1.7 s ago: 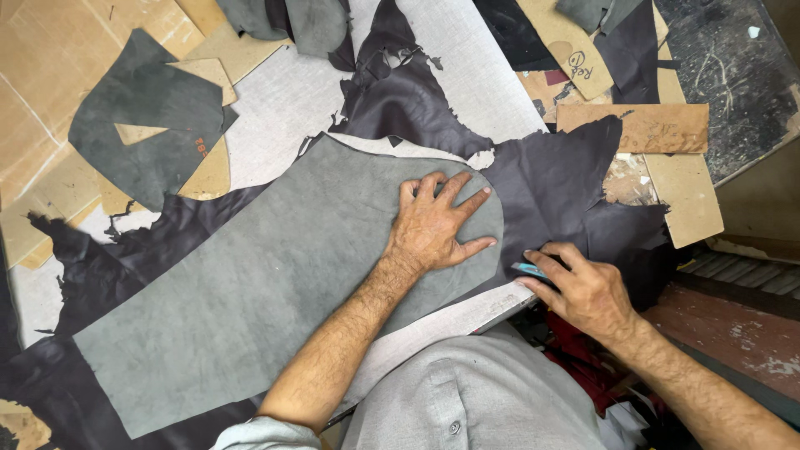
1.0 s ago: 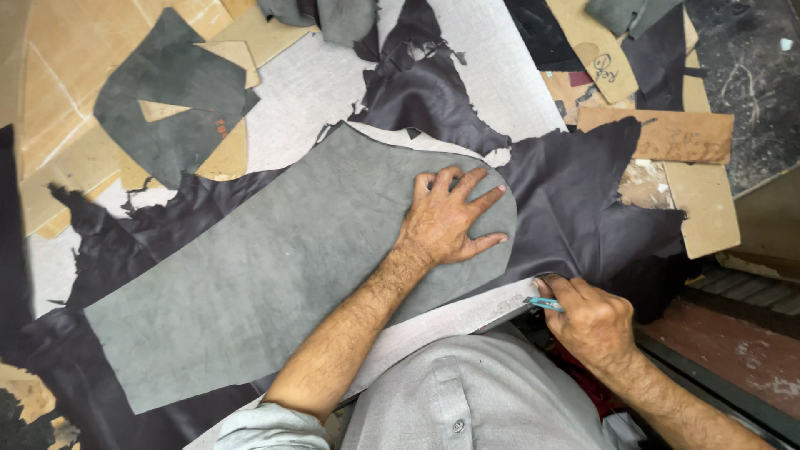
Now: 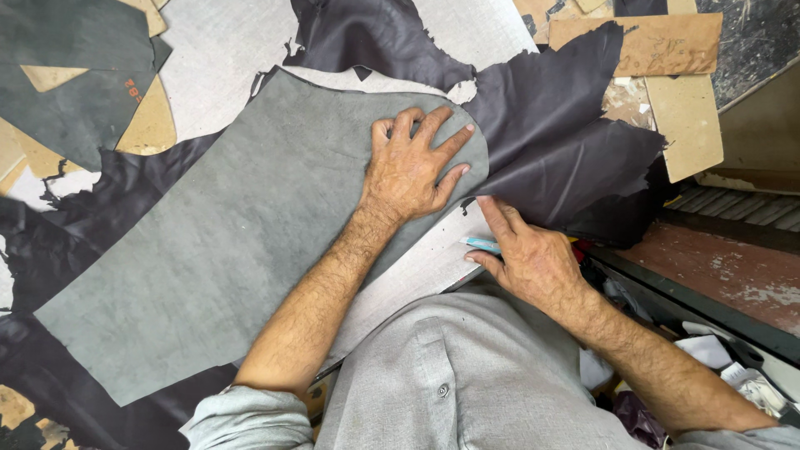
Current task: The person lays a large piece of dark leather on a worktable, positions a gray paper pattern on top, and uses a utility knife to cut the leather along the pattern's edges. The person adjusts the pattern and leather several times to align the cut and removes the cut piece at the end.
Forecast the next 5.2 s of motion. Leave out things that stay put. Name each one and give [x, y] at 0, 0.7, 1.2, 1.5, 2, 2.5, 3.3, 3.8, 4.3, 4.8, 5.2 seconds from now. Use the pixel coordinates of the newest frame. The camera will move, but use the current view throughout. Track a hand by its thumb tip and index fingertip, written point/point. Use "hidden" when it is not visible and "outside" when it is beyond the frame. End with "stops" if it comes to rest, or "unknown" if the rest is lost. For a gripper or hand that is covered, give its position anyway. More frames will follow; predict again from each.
teal utility knife: [482, 245] [473, 223] [687, 173] [518, 161] [508, 156] [503, 171] [502, 176] [500, 174] [492, 201] [482, 261] [518, 255]
dark leather offcut: [562, 138] [563, 137] [558, 139] [557, 115] [557, 115] [557, 115] [575, 131] [568, 129] [566, 137] [560, 148] [576, 151]
left hand: [467, 170]/[468, 129] [466, 169]/[468, 129] [476, 196]/[468, 129] [477, 198]/[469, 129] [476, 198]/[470, 128] [476, 198]/[471, 128] [500, 94]/[504, 70] [509, 98]/[501, 84] [514, 98]/[507, 82] [514, 95]/[504, 82] [515, 87]/[504, 74]
right hand: [467, 259]/[483, 198] [477, 206]/[481, 206] [632, 181]/[661, 159] [513, 175]/[510, 142] [500, 162]/[492, 128] [497, 172]/[496, 146] [496, 180]/[500, 150] [494, 178]/[497, 150] [485, 204]/[494, 182] [473, 261]/[484, 241] [524, 273]/[518, 250]

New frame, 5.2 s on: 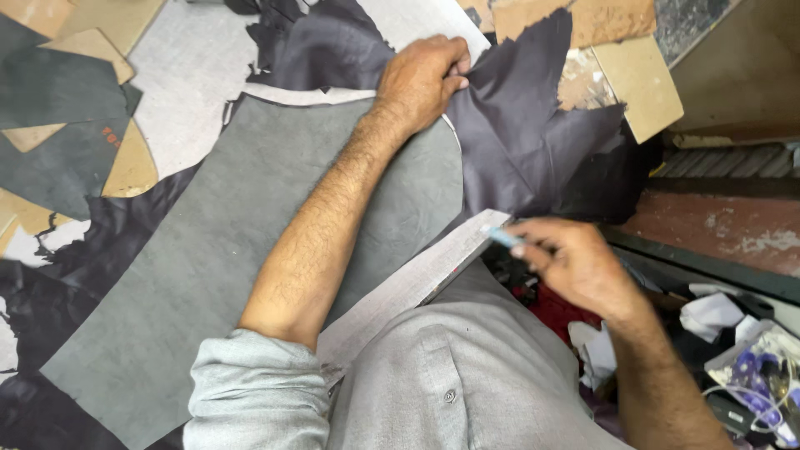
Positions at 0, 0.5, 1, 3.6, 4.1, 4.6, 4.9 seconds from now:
teal utility knife: [504, 236] [599, 72] hidden hidden hidden hidden [461, 126]
gray sleeve pattern: [244, 250] [261, 263] [272, 258] [281, 241] [282, 222] [282, 233] [311, 216]
large dark leather hide: [81, 269] [81, 269] [81, 269] [112, 393] [72, 383] stops
dark leather offcut: [538, 125] [546, 113] hidden hidden hidden hidden outside
left hand: [473, 77]/[460, 67] [408, 201]/[377, 165] [409, 209]/[376, 177] outside [174, 387]/[129, 392] [176, 387]/[129, 394] [185, 384]/[138, 389]
right hand: [513, 252]/[503, 231] [584, 102]/[602, 74] outside unknown

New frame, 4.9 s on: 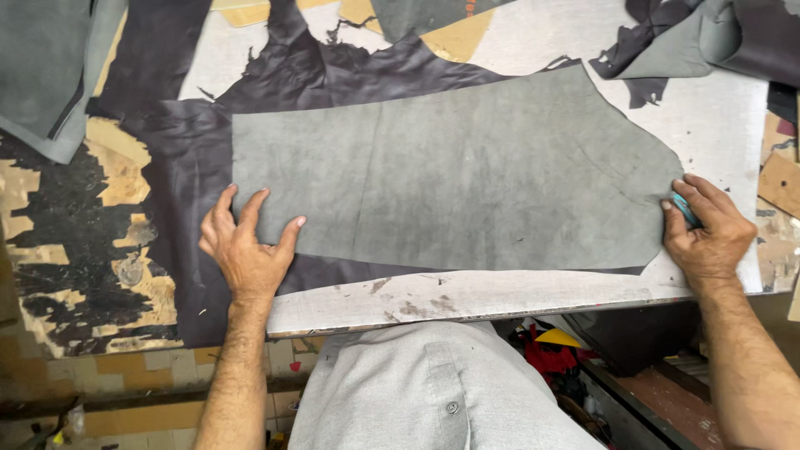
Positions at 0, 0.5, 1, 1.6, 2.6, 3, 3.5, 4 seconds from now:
gray sleeve pattern: [462, 181] [453, 182] [435, 178] [441, 186] [453, 183] [451, 174] [444, 176] [444, 189]
left hand: [302, 223]/[267, 196] [299, 223]/[263, 197] [277, 232]/[251, 206] [289, 219]/[256, 197] [288, 213]/[255, 192] [288, 215]/[257, 193] [374, 201]/[350, 171] [567, 179]/[534, 93]

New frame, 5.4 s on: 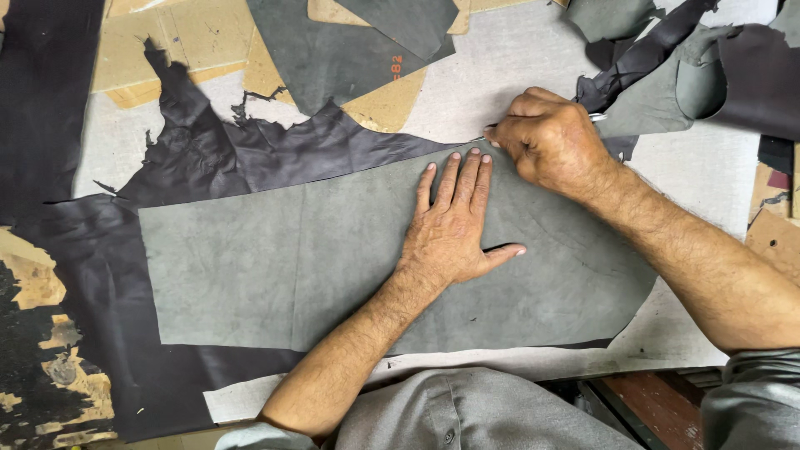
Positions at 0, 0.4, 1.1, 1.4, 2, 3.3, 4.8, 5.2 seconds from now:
teal utility knife: [588, 119] [585, 117] [622, 335] [632, 344] [652, 341] [565, 347] [259, 356] [322, 369]
gray sleeve pattern: [394, 250] [399, 254] [392, 238] [400, 243] [399, 244] [424, 261] stops
large dark leather hide: [110, 231] [110, 231] [110, 231] [110, 231] [110, 231] [110, 231] [135, 244] [136, 245]
left hand: [522, 252]/[482, 161] [520, 252]/[482, 159] [545, 332]/[556, 310] [539, 332]/[548, 311] [536, 334]/[543, 312] [449, 327]/[466, 316] [185, 362]/[175, 322] [184, 363]/[175, 321]
right hand: [498, 141]/[496, 139] [579, 114]/[567, 112] [618, 341]/[601, 333] [557, 348]/[548, 344] [583, 340]/[565, 336] [572, 360]/[559, 337] [210, 352]/[186, 339] [276, 357]/[251, 342]

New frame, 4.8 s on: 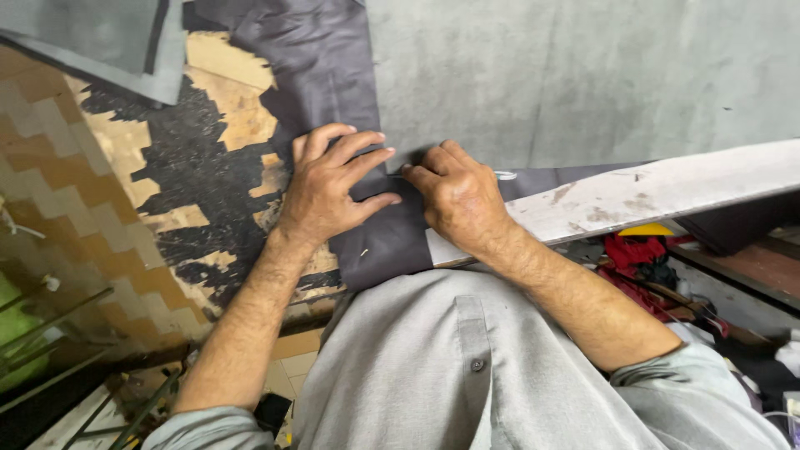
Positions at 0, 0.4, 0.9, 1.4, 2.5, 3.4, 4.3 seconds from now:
teal utility knife: [498, 176] [581, 177] [499, 178] hidden [661, 168] outside [472, 67]
large dark leather hide: [325, 75] [334, 70] [340, 75] [338, 78] [343, 59] [342, 60] [321, 84]
left hand: [397, 205]/[390, 155] [397, 206]/[388, 155] [451, 234]/[444, 209] [447, 222]/[439, 219] [445, 223]/[440, 217] [443, 222]/[439, 219] [418, 183]/[323, 176]
right hand: [431, 185]/[408, 169] [509, 182]/[482, 165] [508, 183]/[507, 174] [495, 175]/[494, 173] [582, 176]/[558, 164] [728, 164]/[699, 155] [497, 72]/[467, 73]

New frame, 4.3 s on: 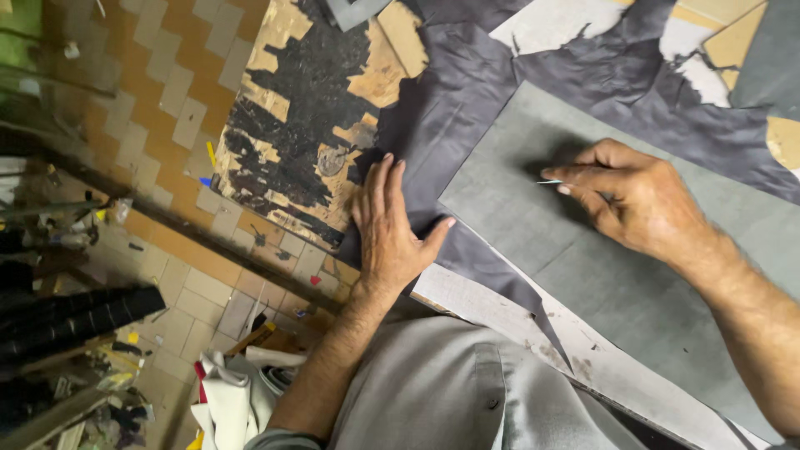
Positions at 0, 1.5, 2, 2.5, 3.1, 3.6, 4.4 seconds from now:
teal utility knife: [556, 181] [597, 9] [613, 65] [623, 154] [613, 134] [708, 186] [644, 146]
gray sleeve pattern: [688, 294] [688, 294] [688, 294] [719, 285] [712, 286] [705, 286] [701, 274]
large dark leather hide: [456, 106] [454, 97] [463, 90] [463, 90] [463, 90] [463, 90] [466, 81]
left hand: [452, 223]/[397, 162] [454, 202]/[405, 162] [465, 196]/[431, 154] [530, 155]/[534, 107] [528, 160]/[524, 94] [540, 143]/[522, 93] [577, 52]/[569, 39]
right hand: [568, 198]/[550, 182] [560, 88]/[521, 79] [604, 77]/[610, 61] [555, 107]/[553, 91] [544, 100]/[542, 88] [629, 143]/[624, 131] [653, 165]/[650, 140]

